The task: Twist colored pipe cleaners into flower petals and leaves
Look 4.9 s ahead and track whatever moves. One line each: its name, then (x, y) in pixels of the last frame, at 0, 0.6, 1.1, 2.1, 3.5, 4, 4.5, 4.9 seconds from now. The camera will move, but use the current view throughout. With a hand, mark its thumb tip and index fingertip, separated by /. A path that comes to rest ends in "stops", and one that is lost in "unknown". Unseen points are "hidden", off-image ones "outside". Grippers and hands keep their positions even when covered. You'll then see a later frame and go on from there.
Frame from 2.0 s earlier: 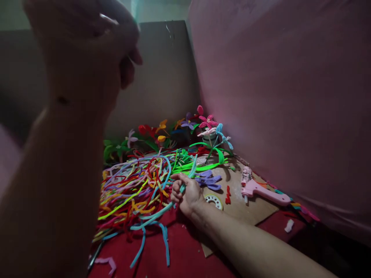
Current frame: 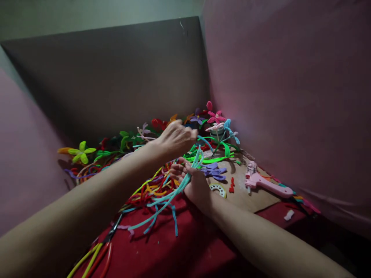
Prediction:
bunch of turquoise pipe cleaners: (183, 183) (182, 184) (183, 193) (182, 195) (179, 194) (178, 190) (172, 190) (161, 182)
turquoise pipe cleaner: hidden hidden hidden hidden (122, 129) (161, 174) hidden hidden
left hand: (191, 137)/(192, 141) (162, 187)/(160, 195) unknown
right hand: (185, 164)/(181, 158) (186, 160)/(186, 164) (189, 167)/(184, 169) (183, 170)/(177, 174) (175, 172)/(169, 169) (181, 165)/(175, 165) (177, 170)/(176, 169) (173, 181)/(171, 184)

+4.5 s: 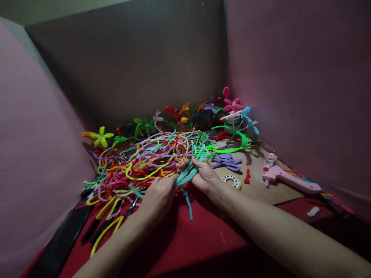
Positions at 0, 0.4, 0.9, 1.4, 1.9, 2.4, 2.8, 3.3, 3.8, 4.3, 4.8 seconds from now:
bunch of turquoise pipe cleaners: (185, 175) (174, 167) (173, 168) (176, 173) (170, 180) hidden hidden hidden hidden hidden hidden
turquoise pipe cleaner: hidden hidden hidden (188, 166) (181, 168) (176, 167) (176, 170) (176, 168) (174, 170) (170, 174) (169, 173)
left hand: (174, 186)/(179, 178) (169, 178)/(170, 170) (167, 174)/(168, 176) (170, 182)/(173, 183) (152, 170)/(145, 156) (183, 168)/(183, 173) (187, 173)/(186, 173) (180, 173)/(183, 176) (170, 165)/(171, 169) (163, 164)/(169, 167) (161, 164)/(166, 166)
right hand: (191, 156)/(189, 156) (186, 167)/(184, 170) (180, 173)/(178, 171) (189, 153)/(185, 155) (196, 150)/(189, 151) (192, 153)/(187, 154) (183, 162)/(178, 167) (177, 170)/(170, 172) (172, 179)/(170, 173) (167, 188)/(164, 189) (175, 170)/(171, 183)

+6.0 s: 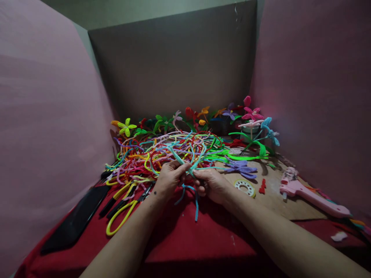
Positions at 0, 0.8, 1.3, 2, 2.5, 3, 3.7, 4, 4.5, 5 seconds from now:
right hand: (193, 171)/(191, 178) (195, 171)/(192, 175) (194, 173)/(193, 172) (193, 170)/(197, 172) (194, 173)/(191, 178) (191, 178)/(190, 183) (192, 174)/(191, 179) (191, 177)/(192, 180) stops

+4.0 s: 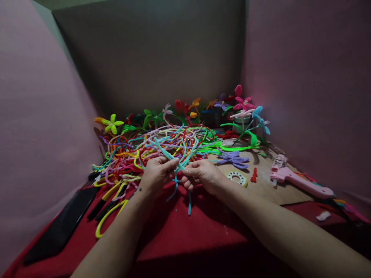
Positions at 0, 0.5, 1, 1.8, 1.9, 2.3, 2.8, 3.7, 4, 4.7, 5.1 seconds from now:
left hand: (180, 160)/(173, 169) (182, 162)/(177, 167) (181, 161)/(176, 168) (185, 166)/(179, 172) (185, 166)/(181, 170) (181, 168)/(184, 169) (182, 175)/(177, 179) (181, 170)/(179, 174) (183, 167)/(178, 174) (181, 168)/(181, 172) (180, 168)/(178, 172)
right hand: (182, 172)/(183, 175) (182, 173)/(182, 173) (182, 174)/(181, 176) (185, 171)/(184, 172) (185, 171)/(185, 172) (185, 173)/(185, 175) (184, 176)/(185, 182) (182, 174)/(182, 181) (182, 174)/(183, 181) (181, 168)/(183, 176) (186, 165)/(182, 168)

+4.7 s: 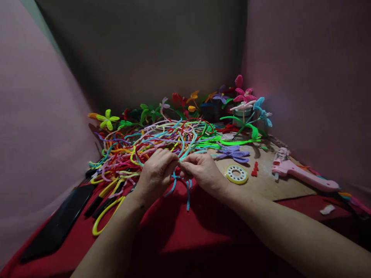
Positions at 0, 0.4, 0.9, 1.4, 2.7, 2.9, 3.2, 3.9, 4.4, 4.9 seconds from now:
turquoise pipe cleaner: (179, 161) (180, 166) (179, 172) (178, 168) (180, 164) (179, 165) (180, 168) (182, 167) (190, 158) (187, 157)
left hand: (178, 163)/(178, 167) (176, 163)/(175, 167) (178, 169)/(177, 173) (181, 163)/(178, 166) (182, 159)/(178, 167) (182, 158)/(177, 168) (182, 160)/(179, 169) (183, 162)/(180, 167) (187, 170)/(192, 169) (183, 162)/(185, 170)
right hand: (179, 163)/(181, 171) (183, 159)/(180, 163) (179, 174)/(179, 176) (175, 170)/(177, 177) (177, 168)/(179, 177) (176, 171)/(177, 177) (178, 175)/(180, 181) (179, 173)/(178, 177) (187, 159)/(190, 158) (186, 161)/(191, 161)

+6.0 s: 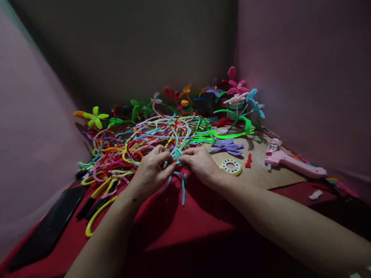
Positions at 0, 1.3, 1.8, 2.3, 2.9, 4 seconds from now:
turquoise pipe cleaner: (177, 156) (175, 154) (181, 155) (180, 155) (168, 148) (171, 150)
left hand: (175, 164)/(174, 168) (181, 161)/(179, 155) (182, 169)/(184, 155) (182, 161)/(181, 165) (169, 155)/(167, 156) (174, 161)/(172, 160)
right hand: (182, 160)/(183, 165) (177, 151)/(179, 158) (183, 144)/(183, 151) (181, 146)/(184, 153) (173, 158)/(177, 163) (176, 154)/(176, 156)

